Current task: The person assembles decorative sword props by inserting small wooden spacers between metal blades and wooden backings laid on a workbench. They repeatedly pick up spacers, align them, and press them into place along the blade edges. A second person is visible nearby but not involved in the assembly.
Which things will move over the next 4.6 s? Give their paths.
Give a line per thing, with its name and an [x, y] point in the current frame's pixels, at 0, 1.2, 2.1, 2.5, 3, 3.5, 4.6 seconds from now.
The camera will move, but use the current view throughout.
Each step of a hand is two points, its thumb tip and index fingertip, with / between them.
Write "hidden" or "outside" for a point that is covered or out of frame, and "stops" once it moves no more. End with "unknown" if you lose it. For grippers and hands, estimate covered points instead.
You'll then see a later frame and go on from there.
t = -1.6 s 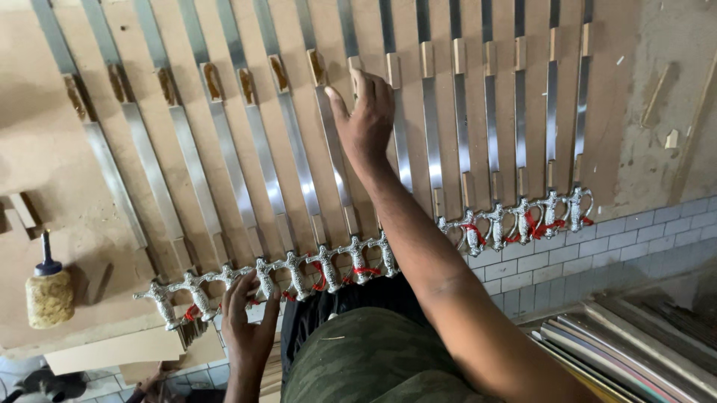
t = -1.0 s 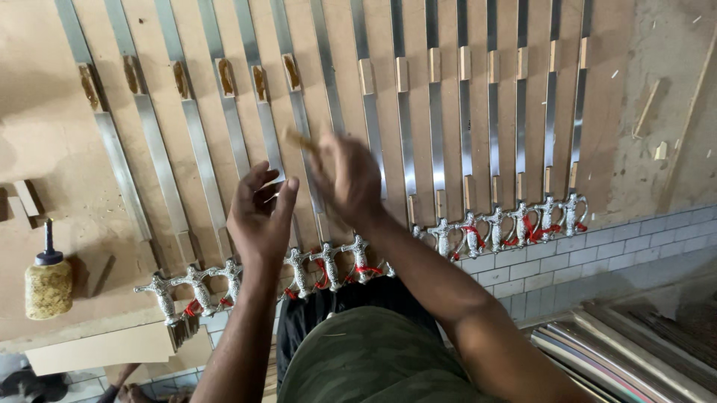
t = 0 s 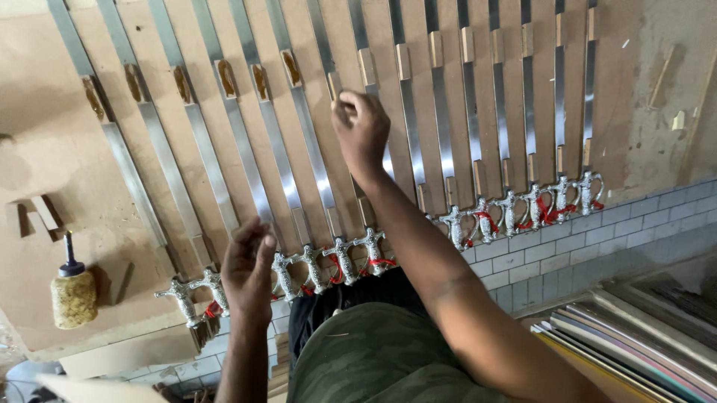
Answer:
small wooden spacer: [334, 86] [328, 72] stops
small wooden spacer: [291, 68] [291, 68] [278, 118] [291, 232] [266, 226] [280, 125] [293, 75]
left hand: [271, 242]/[258, 222] [277, 268]/[269, 253] [254, 218]/[232, 192] [292, 255]/[291, 235] [269, 241]/[267, 226] [164, 264]/[142, 253] [127, 297]/[132, 302]
right hand: [334, 101]/[341, 92] [328, 87]/[329, 86] [287, 132]/[302, 86] [302, 255]/[286, 217] [282, 250]/[283, 235] [281, 143]/[286, 134] [289, 93]/[290, 90]

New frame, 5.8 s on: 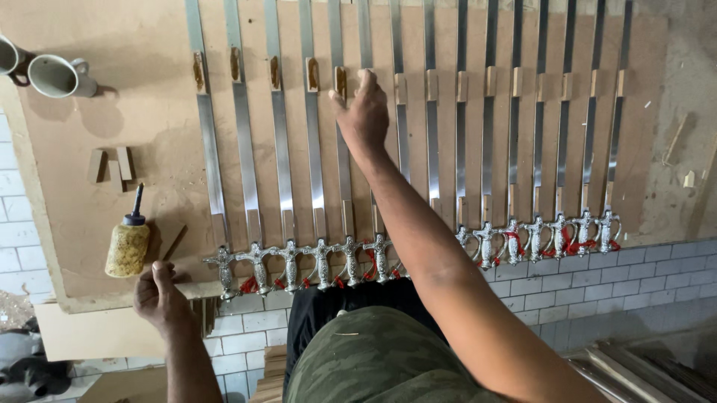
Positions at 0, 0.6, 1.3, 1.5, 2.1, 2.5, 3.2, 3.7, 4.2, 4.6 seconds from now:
small wooden spacer: [341, 83] [312, 211] [374, 298] [364, 297] [347, 125] [340, 83] stops
small wooden spacer: [313, 75] [313, 75] [313, 75] [313, 75] [313, 75] [313, 75] [313, 75] [313, 75] [311, 76] [267, 119]
left hand: [158, 267]/[165, 269] [278, 238]/[268, 219] [367, 328]/[364, 309] [361, 327]/[360, 307] [127, 263]/[132, 272] [103, 269]/[113, 288] [91, 268]/[112, 284] [77, 270]/[105, 293] [59, 249]/[87, 267] [190, 217]/[151, 186]
right hand: [329, 87]/[363, 63] [334, 225]/[334, 181] [398, 304]/[395, 283] [387, 331]/[385, 320] [341, 140]/[348, 136] [331, 91]/[336, 87] [333, 95]/[336, 93] [322, 93]/[336, 87] [307, 84]/[326, 61] [264, 134]/[292, 111]

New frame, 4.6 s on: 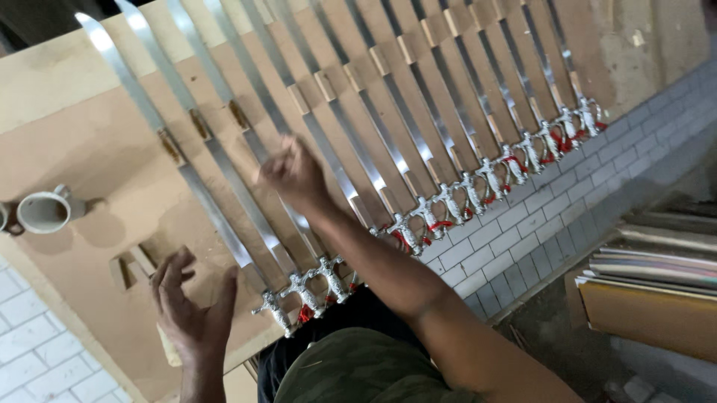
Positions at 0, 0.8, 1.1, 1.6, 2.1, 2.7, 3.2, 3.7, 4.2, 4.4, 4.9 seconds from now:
small wooden spacer: [250, 158] [257, 260] [253, 262] [267, 111] stops
small wooden spacer: [239, 115] [239, 115] [239, 115] [239, 115] [239, 115] [239, 115] [239, 115] [198, 182] [223, 258] [221, 259] [210, 266]
left hand: [230, 274]/[186, 263] [257, 253]/[228, 235] [259, 253]/[220, 239] [263, 305]/[209, 285] [257, 318]/[210, 297] [258, 314]/[215, 291] [249, 323]/[210, 304] [224, 288]/[158, 270] [229, 280]/[152, 259] [230, 278]/[146, 262] [222, 273]/[155, 263]
right hand: [256, 172]/[269, 141] [278, 258]/[276, 243] [266, 258]/[267, 251] [266, 122]/[270, 113] [265, 120]/[269, 111] [263, 117]/[265, 110] [221, 128]/[239, 102] [205, 192]/[215, 161] [229, 262]/[212, 235] [229, 263]/[211, 237] [214, 277]/[213, 265]

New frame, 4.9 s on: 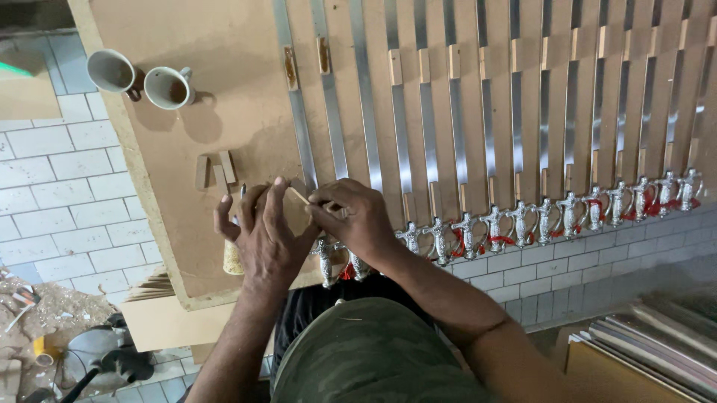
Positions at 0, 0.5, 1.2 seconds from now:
small wooden spacer: [299, 198] [364, 69] [362, 68]
left hand: [315, 210]/[279, 180] [181, 212]/[146, 199] [192, 208]/[164, 194]
right hand: [312, 211]/[315, 200] [362, 81]/[370, 73] [358, 69]/[363, 63]

